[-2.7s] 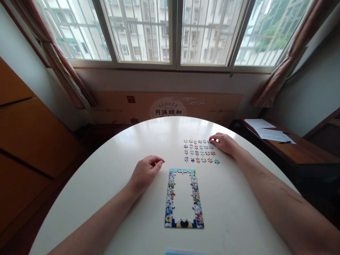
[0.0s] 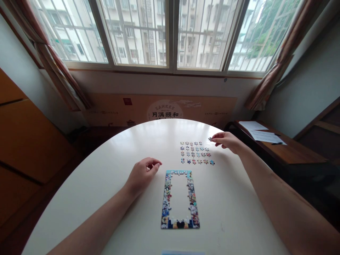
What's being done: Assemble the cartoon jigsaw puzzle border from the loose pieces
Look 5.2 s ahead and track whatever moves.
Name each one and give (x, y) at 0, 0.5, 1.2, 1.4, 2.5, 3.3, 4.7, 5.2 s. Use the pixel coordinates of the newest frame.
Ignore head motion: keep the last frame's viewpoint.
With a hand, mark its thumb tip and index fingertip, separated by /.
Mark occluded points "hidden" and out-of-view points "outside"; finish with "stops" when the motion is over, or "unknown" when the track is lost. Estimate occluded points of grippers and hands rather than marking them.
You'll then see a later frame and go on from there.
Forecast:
light blue jigsaw piece: (210, 139) (187, 177) (185, 182) (185, 181) (188, 184) (187, 184) (187, 177) (185, 178)
left hand: (159, 164)/(161, 166) (182, 188)/(184, 177) (184, 188)/(185, 182) (181, 185)/(183, 180) (165, 172)/(169, 171) (168, 175)/(171, 176) (165, 173)/(170, 173) (170, 176)/(172, 174)
right hand: (209, 141)/(211, 141) (188, 181)/(189, 179) (196, 181)/(191, 174) (196, 182)/(192, 178) (192, 187)/(189, 188) (191, 188)/(188, 188) (192, 178)/(189, 179) (190, 179)/(187, 180)

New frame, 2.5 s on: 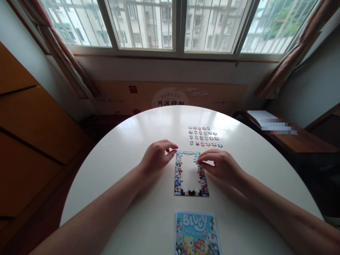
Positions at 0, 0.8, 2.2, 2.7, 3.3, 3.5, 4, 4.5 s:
light blue jigsaw piece: (196, 161) (195, 160) (195, 156) (194, 155) (193, 159) (191, 158) (189, 159) (184, 157)
left hand: (175, 150)/(178, 150) (178, 153)/(180, 154) (174, 152)/(178, 152) (179, 153)/(181, 153) (191, 162)/(191, 159) (189, 161)/(191, 159) (188, 161)/(190, 158) (177, 156)/(179, 155)
right hand: (200, 163)/(197, 164) (200, 163)/(197, 164) (199, 157)/(196, 158) (198, 156)/(195, 157) (198, 163)/(193, 163) (196, 164)/(192, 164) (194, 163)/(190, 163) (188, 157)/(185, 159)

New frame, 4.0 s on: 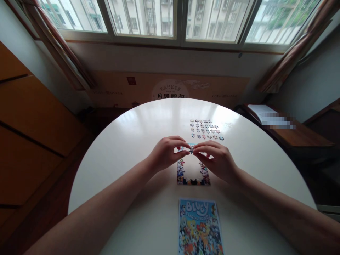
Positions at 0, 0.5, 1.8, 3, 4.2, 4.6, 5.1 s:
light blue jigsaw piece: (191, 150) (185, 149) stops
left hand: (190, 152)/(192, 149) (178, 148)/(181, 147) (181, 150)/(186, 150) (181, 150)/(186, 148) (177, 147)/(183, 142) (176, 145)/(182, 144) (165, 137)/(171, 134)
right hand: (196, 154)/(192, 154) (189, 149)/(187, 151) (189, 148)/(184, 149) (193, 146)/(188, 146) (198, 142)/(193, 143) (219, 125)/(216, 125) (225, 127)/(222, 126)

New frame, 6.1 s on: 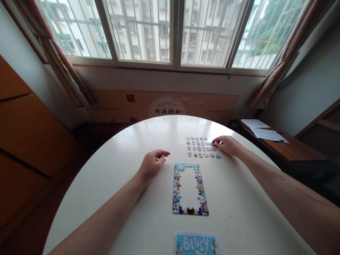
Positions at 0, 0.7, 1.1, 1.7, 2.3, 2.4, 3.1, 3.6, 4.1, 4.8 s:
multicolored jigsaw piece: (212, 144) (210, 139) (198, 165) (218, 138) (213, 143) stops
left hand: (163, 159)/(170, 154) (173, 157)/(177, 159) (184, 166)/(185, 174) (165, 153)/(166, 160) stops
right hand: (214, 144)/(212, 144) (216, 141)/(212, 140) (204, 170)/(197, 168) (221, 139)/(218, 141) (217, 143)/(214, 144) (217, 143)/(214, 144) (217, 143)/(214, 143) (215, 143)/(213, 144) (215, 143)/(213, 144) (221, 155)/(219, 155)

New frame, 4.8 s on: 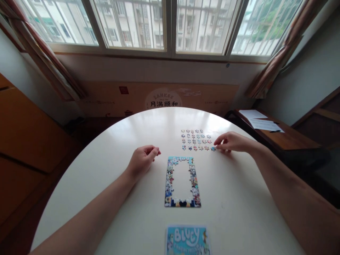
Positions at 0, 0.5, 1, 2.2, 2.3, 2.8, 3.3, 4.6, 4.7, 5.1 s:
right hand: (216, 147)/(214, 147) (219, 151)/(214, 147) (219, 150)/(217, 149) (217, 149)/(215, 149) (217, 149)/(214, 149) (215, 148)/(214, 148) (211, 134)/(208, 133) stops

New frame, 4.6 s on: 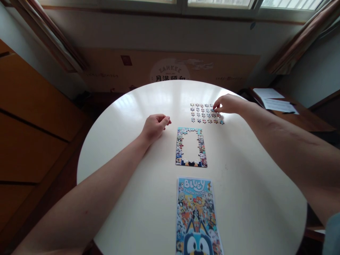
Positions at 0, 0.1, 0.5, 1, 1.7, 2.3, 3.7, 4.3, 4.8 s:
blue-green jigsaw piece: (212, 110) (212, 110) (213, 109) (210, 116) (196, 138) (195, 140) (196, 142) stops
left hand: (169, 118)/(170, 124) (169, 118)/(170, 124) (169, 118)/(171, 124) (173, 121)/(174, 127) (194, 138)/(191, 141) (192, 139)/(191, 141) (193, 142)/(194, 139) stops
right hand: (215, 111)/(213, 110) (215, 111)/(213, 110) (216, 108)/(215, 109) (213, 117)/(211, 116) (200, 140)/(197, 136) (200, 141)/(197, 137) (200, 142)/(198, 138) (200, 146)/(199, 139) (201, 145)/(200, 141)

